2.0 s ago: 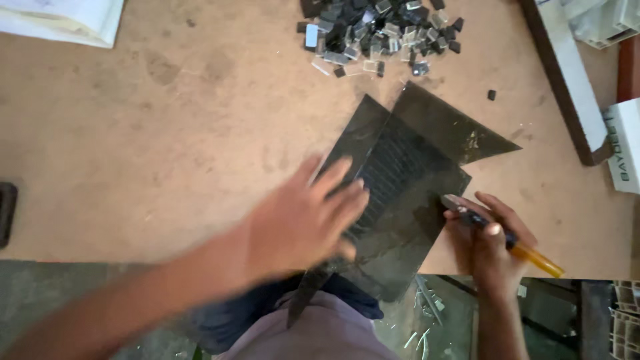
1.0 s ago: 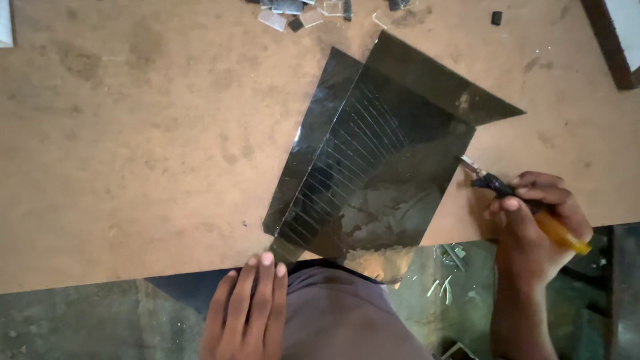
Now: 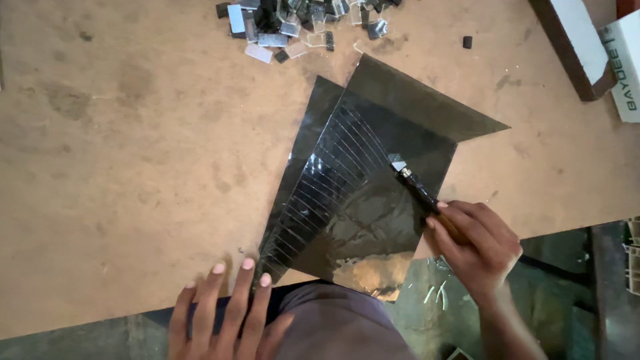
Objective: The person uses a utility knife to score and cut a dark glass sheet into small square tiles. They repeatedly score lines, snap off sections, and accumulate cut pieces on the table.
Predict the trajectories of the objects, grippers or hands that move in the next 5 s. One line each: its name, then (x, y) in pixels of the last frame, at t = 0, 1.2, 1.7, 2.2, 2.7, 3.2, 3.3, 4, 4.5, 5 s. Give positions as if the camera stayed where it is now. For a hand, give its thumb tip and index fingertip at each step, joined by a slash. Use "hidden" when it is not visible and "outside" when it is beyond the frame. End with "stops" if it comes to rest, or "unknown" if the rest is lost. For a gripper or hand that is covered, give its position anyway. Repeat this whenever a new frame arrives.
glass cutter with yellow handle: (428, 203) (442, 199) (445, 186) (448, 212) (413, 253) (404, 273) (394, 280) (371, 301) (384, 267) (338, 320)
scored tapered glass strip: (320, 185) (336, 158) (337, 154) (351, 155) (353, 160) (342, 162) (341, 162) (303, 162) (285, 163) (268, 168)
square dark glass sheet: (360, 195) (360, 195) (360, 195) (362, 199) (369, 200) (361, 207) (356, 209) (326, 217) (314, 207) (276, 235)
kite-shaped dark glass offcut: (420, 110) (465, 98) (494, 103) stops
left hand: (287, 311)/(264, 274) (351, 242)/(337, 161) (356, 223)/(334, 147) (367, 220)/(360, 145) (355, 222)/(367, 149) (341, 219)/(362, 151) (333, 219)/(359, 151) (313, 215)/(337, 157) (322, 230)/(318, 163) (286, 267)/(262, 189)
right hand: (435, 217)/(446, 202) (463, 86)/(490, 30) (430, 190)/(442, 164) (437, 211)/(448, 194) (407, 243)/(413, 229) (394, 258)/(400, 243) (389, 262)/(394, 246) (371, 283)/(372, 269) (381, 264)/(383, 250) (344, 301)/(341, 273)

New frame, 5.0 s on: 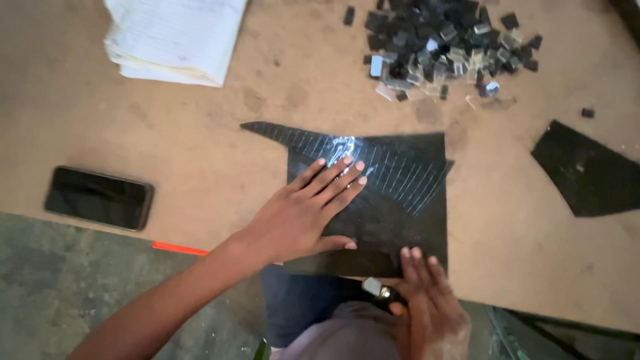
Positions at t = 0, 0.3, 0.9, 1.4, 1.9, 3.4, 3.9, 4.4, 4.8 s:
glass cutter with yellow handle: (390, 294) (451, 281) (493, 272) (489, 269) (495, 262) (480, 230) (475, 229) (482, 232) (482, 235)
scored tapered glass strip: (370, 163) (365, 156) (358, 217) (338, 220) (335, 191) (318, 190) (310, 190) stops
square dark glass sheet: (367, 205) (371, 210) (387, 206) (387, 206) (387, 206) (374, 187) (365, 191) stops
left hand: (354, 246)/(359, 178) (403, 202)/(380, 146) (372, 235)/(369, 179) (339, 259)/(361, 201) (329, 228)/(391, 208) (392, 245)/(424, 196) (401, 243)/(432, 200) (403, 239)/(426, 199) (402, 240)/(429, 195)
right hand: (394, 293)/(397, 273) (456, 276)/(441, 258) (464, 272)/(483, 253) (476, 269)/(487, 250) (479, 275)/(501, 259) (473, 257)/(490, 249) (469, 256)/(486, 247) (475, 254)/(491, 249) (470, 252)/(485, 245)

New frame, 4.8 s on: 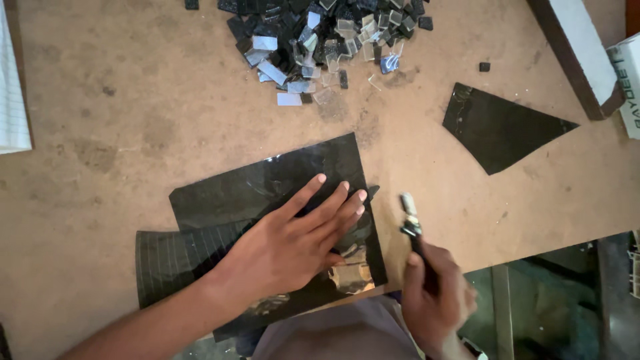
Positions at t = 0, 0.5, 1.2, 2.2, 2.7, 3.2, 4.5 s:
glass cutter with yellow handle: (417, 242) (405, 230) (402, 233) (412, 223) (411, 242) (404, 200) (397, 236)
scored tapered glass strip: (218, 248) (223, 241) (215, 247) (210, 244) (216, 240) (212, 243) (205, 232)
small dark glass tile: hidden hidden hidden (389, 190) (380, 189) (382, 162) (380, 162)
left hand: (342, 265)/(354, 206) (342, 262)/(353, 213) (341, 265)/(357, 218) (325, 251)/(337, 208) (332, 257)/(350, 206) (334, 255)/(350, 204) (333, 264)/(359, 203)
right hand: (410, 244)/(422, 234) (406, 245)/(417, 233) (409, 248)/(420, 235) (415, 238)/(425, 219) (407, 252)/(420, 240) (413, 219)/(416, 209) (404, 259)/(408, 230)

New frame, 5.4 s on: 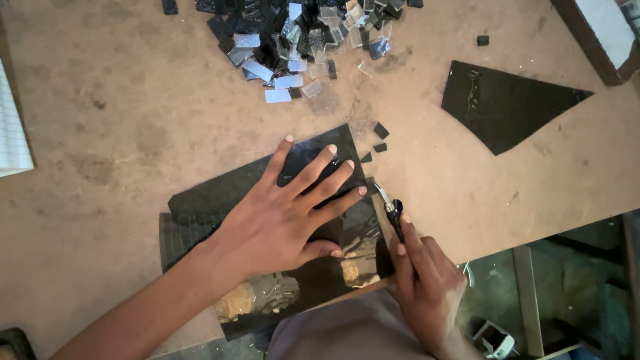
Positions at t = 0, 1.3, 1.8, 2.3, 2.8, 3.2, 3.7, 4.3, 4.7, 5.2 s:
glass cutter with yellow handle: (396, 220) (395, 218) (416, 226) (408, 223) (406, 199) (393, 219) (393, 206) (413, 194) (411, 183) (401, 213)
scored tapered glass strip: (212, 228) (211, 227) (211, 223) (211, 225) (208, 222) (206, 219) (283, 228) (283, 228) (283, 228) (263, 220)
small dark glass tile: hidden hidden hidden hidden (386, 159) (387, 164) (387, 164) (387, 164) (406, 166) (396, 153)
small dark glass tile: hidden hidden hidden hidden (365, 174) (365, 174) (365, 174) (365, 174) (388, 171) (378, 157)
left hand: (341, 255)/(364, 189) (341, 249)/(358, 186) (342, 247)/(356, 184) (340, 248)/(356, 185) (329, 252)/(340, 189) (325, 246)/(346, 191) (301, 198)/(326, 199) (302, 185)/(310, 201) (318, 204)/(328, 187) (320, 222)/(351, 186)
right hand: (404, 245)/(408, 217) (405, 250)/(406, 220) (422, 249)/(429, 220) (414, 253)/(422, 227) (409, 232)/(414, 205) (400, 243)/(401, 218) (396, 230)/(400, 206) (415, 217)/(420, 192) (416, 206)/(419, 181) (412, 233)/(414, 207)

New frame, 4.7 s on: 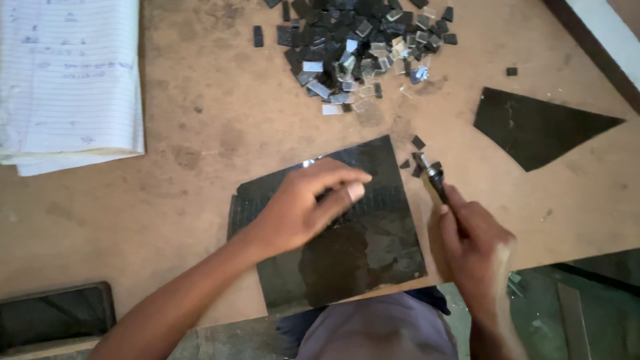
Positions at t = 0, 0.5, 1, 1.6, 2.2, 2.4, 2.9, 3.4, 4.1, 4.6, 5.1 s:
glass cutter with yellow handle: (439, 185) (430, 214) (425, 212) (423, 217) (420, 213) (427, 217) (421, 210) (419, 210) (443, 216) (414, 223) (428, 212)
scored tapered glass strip: (325, 215) (302, 211) (303, 207) (302, 207) (301, 204) (298, 207) (293, 203) (293, 202) (292, 201) (299, 202) (305, 189)
small dark glass tile: (435, 167) (427, 149) stops
small dark glass tile: (418, 170) (424, 139) stops
left hand: (354, 193)/(362, 183) (353, 217)/(383, 184) (356, 218)/(381, 182) (360, 212)/(376, 181) (362, 209)/(375, 179) (360, 211)/(373, 180) (354, 205)/(350, 188) (358, 202)/(354, 183) (355, 203)/(347, 186) (364, 213)/(371, 176) (362, 220)/(380, 185)
right hand: (444, 207)/(447, 184) (439, 233)/(442, 208) (433, 236)/(434, 208) (433, 242)/(435, 217) (426, 245)/(429, 216) (435, 246)/(440, 217) (435, 244)/(439, 216) (427, 242)/(429, 211) (444, 240)/(454, 215) (424, 243)/(424, 218) (435, 238)/(437, 213)

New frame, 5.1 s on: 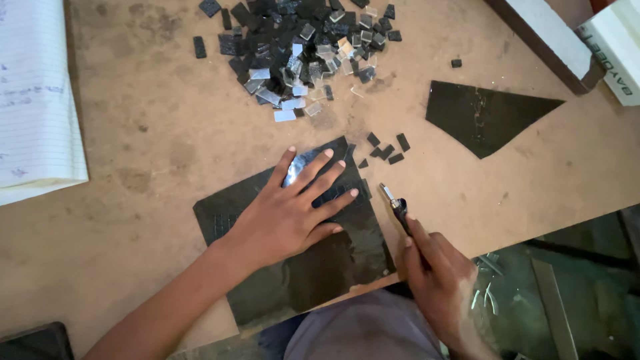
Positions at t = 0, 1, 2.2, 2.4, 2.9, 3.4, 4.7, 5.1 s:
glass cutter with yellow handle: (402, 215) (400, 216) (401, 214) (384, 212) (400, 212) (391, 233) (412, 234) (416, 230)
scored tapered glass strip: (280, 205) (278, 204) (274, 202) (274, 204) (271, 205) (276, 207) (296, 198) (293, 197)
left hand: (338, 230)/(353, 193) (338, 225)/(350, 191) (337, 219)/(348, 183) (337, 220)/(347, 182) (335, 219)/(347, 182) (334, 212)/(335, 178) (316, 236)/(316, 187) (324, 225)/(330, 191)
right hand: (411, 240)/(410, 215) (408, 238)/(410, 215) (408, 242)/(411, 216) (395, 245)/(395, 218) (407, 241)/(411, 215) (401, 250)/(402, 227) (435, 247)/(422, 229) (440, 243)/(429, 225)

